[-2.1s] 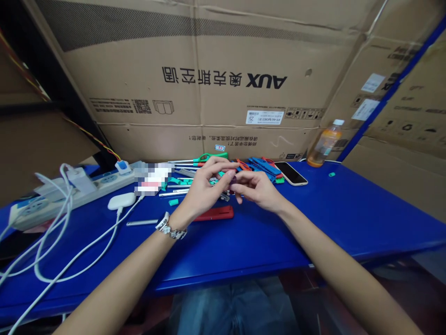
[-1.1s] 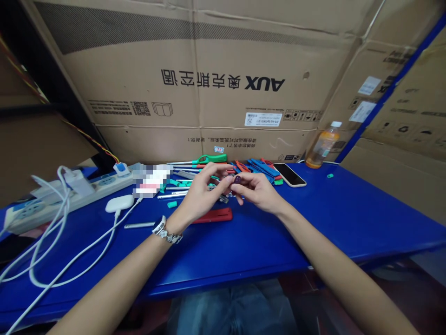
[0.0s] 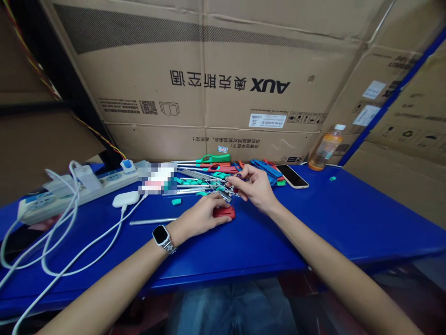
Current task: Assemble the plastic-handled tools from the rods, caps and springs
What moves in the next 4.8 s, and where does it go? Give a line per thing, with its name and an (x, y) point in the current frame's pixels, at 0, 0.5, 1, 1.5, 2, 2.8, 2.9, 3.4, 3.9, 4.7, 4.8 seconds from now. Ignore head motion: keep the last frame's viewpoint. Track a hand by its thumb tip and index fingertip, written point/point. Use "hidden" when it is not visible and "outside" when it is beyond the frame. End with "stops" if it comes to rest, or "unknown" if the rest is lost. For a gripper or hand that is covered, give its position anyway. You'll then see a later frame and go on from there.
small screwdriver with purple and red handle: (233, 184) (234, 186) (247, 198) hidden hidden (246, 209) stops
red utility lighter with metal tube: (216, 214) (215, 215) (206, 215) (207, 215) (218, 184) (174, 183) (176, 181) (199, 190) (205, 194) stops
small green plastic cap: hidden hidden hidden hidden hidden hidden hidden (247, 171) (231, 185) (213, 193) (212, 194)
left hand: (232, 219)/(233, 211) (232, 219)/(233, 211) (210, 229)/(212, 208) (198, 220)/(203, 213) (205, 163)/(203, 163) (194, 174)/(189, 186) (195, 176)/(188, 188) (210, 191)/(205, 199) (216, 195)/(209, 206) (214, 199)/(221, 176) (215, 200)/(221, 176)
right hand: (227, 180)/(245, 181) (234, 180)/(240, 183) (236, 187)/(240, 193) (226, 215)/(228, 201) (220, 193)/(217, 204) (201, 184)/(199, 182) (199, 182)/(199, 179) (246, 164)/(251, 172) (229, 179)/(238, 182) (212, 192)/(218, 189) (211, 191)/(218, 193)

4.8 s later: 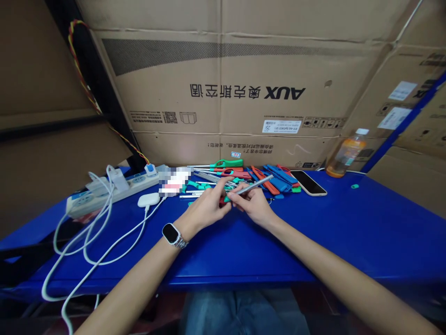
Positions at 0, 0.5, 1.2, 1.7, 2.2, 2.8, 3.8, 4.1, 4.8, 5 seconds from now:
red utility lighter with metal tube: (224, 198) (228, 202) (232, 191) (238, 188) (245, 183) (232, 166) stops
small green plastic cap: (227, 198) (231, 200) (247, 185) (252, 181) (240, 173) (220, 164) (223, 165) hidden hidden hidden
left hand: (230, 204)/(235, 180) (231, 208)/(235, 184) (230, 197)/(226, 200) (237, 195)/(234, 203) (225, 177)/(230, 172) (209, 164)/(213, 164) (224, 170)/(225, 171) (247, 178)/(251, 178) (253, 179)/(258, 181) (252, 180)/(257, 182)
right hand: (227, 196)/(233, 197) (227, 200)/(236, 202) (246, 183)/(243, 187) (239, 186)/(238, 191) (244, 181)/(242, 185) (244, 166)/(239, 163) (257, 167)/(251, 167) (262, 183)/(265, 178) stops

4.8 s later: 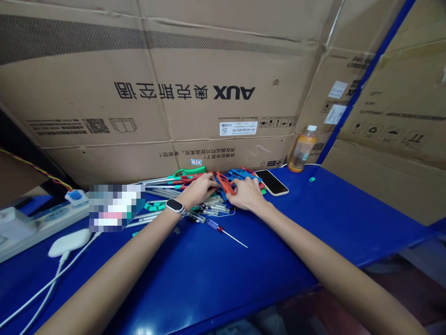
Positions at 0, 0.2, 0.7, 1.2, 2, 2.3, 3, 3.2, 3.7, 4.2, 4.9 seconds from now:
orange plastic handle half: (224, 183) (224, 182) (225, 188) (185, 238) (179, 231) (175, 233) (160, 214) (171, 239) (187, 247) stops
orange plastic handle half: (226, 186) (226, 184) (226, 192) (186, 244) (182, 243) (153, 294) (178, 244) (205, 210) (188, 193) (186, 200) (186, 200)
metal rod with wired igniter assembly: hidden hidden hidden hidden hidden hidden hidden hidden hidden (188, 214) (179, 200)
left hand: (217, 188)/(222, 189) (216, 190)/(221, 190) (194, 196)/(196, 187) (175, 256)/(172, 241) (169, 231)/(176, 231) (161, 228)/(165, 231) (137, 205)/(143, 211) (155, 224)/(153, 230) (164, 232)/(163, 236) (170, 197)/(177, 199) (179, 205)/(184, 198)
right hand: (228, 193)/(231, 188) (227, 191)/(231, 188) (228, 197)/(223, 188) (196, 248)/(187, 232) (189, 226)/(179, 228) (183, 250)/(187, 240) (202, 232)/(203, 238) (218, 204)/(220, 209) (202, 186)/(203, 189) (193, 223)/(201, 214) (184, 203)/(183, 201)

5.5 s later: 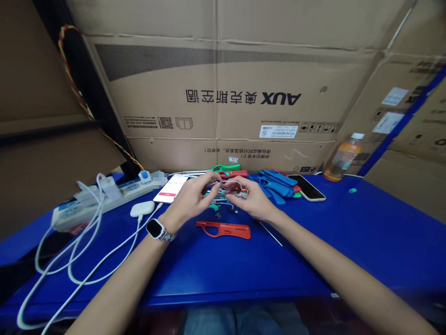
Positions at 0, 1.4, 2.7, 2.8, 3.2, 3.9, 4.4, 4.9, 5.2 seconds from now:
metal rod with wired igniter assembly: (223, 188) (223, 183) (224, 188) (223, 190) (219, 202) (219, 229) (219, 231) (218, 227) (218, 226)
left hand: (220, 186)/(221, 184) (223, 179)/(222, 177) (220, 178)/(218, 178) (220, 178)/(219, 177) (211, 193)/(208, 193) (220, 234)/(214, 231) (221, 237)/(221, 235) (218, 225)/(216, 230) (219, 228)/(220, 233)
right hand: (227, 196)/(224, 188) (226, 198)/(228, 190) (229, 203)/(226, 196) (223, 205)/(222, 199) (237, 206)/(230, 203) (235, 229)/(232, 226) (235, 227)/(232, 225) (238, 230)/(231, 227) (240, 228)/(233, 225)

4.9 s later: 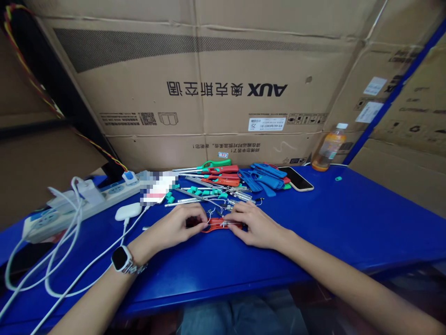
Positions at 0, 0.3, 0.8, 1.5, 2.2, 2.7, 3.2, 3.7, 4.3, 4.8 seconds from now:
metal rod with wired igniter assembly: (209, 224) (209, 223) (209, 222) (213, 217) (216, 218) (210, 222) (210, 222) (209, 220) (208, 222) (195, 224)
left hand: (209, 223)/(207, 227) (209, 225)/(211, 230) (209, 222)/(209, 226) (213, 219)/(212, 219) (219, 221)/(218, 218) (214, 225)/(211, 222) (215, 226)/(211, 222) (211, 220)/(212, 224) (209, 223)/(214, 221) (193, 226)/(199, 221)
right hand: (229, 225)/(223, 223) (231, 223)/(224, 221) (230, 220)/(227, 220) (229, 212)/(228, 216) (227, 222)/(225, 218) (228, 221)/(225, 220) (229, 221)/(226, 220) (229, 221)/(225, 220) (224, 222)/(220, 216) (217, 219)/(217, 221)

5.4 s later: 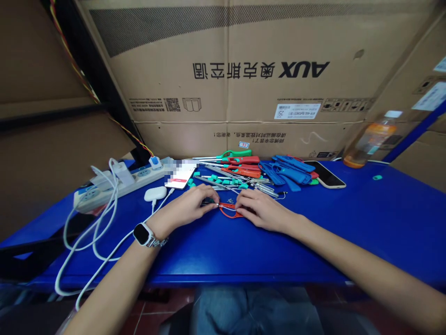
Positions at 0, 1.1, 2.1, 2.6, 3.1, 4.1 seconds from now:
left hand: (218, 204)/(220, 206) (218, 203)/(221, 205) (224, 206)/(224, 203) (223, 205)/(226, 205) (223, 207)/(225, 207) (224, 211)/(226, 210)
right hand: (238, 210)/(236, 212) (239, 210)/(237, 213) (227, 205)/(229, 206) (228, 206)/(232, 207) (229, 208)/(230, 209) (228, 211)/(228, 213)

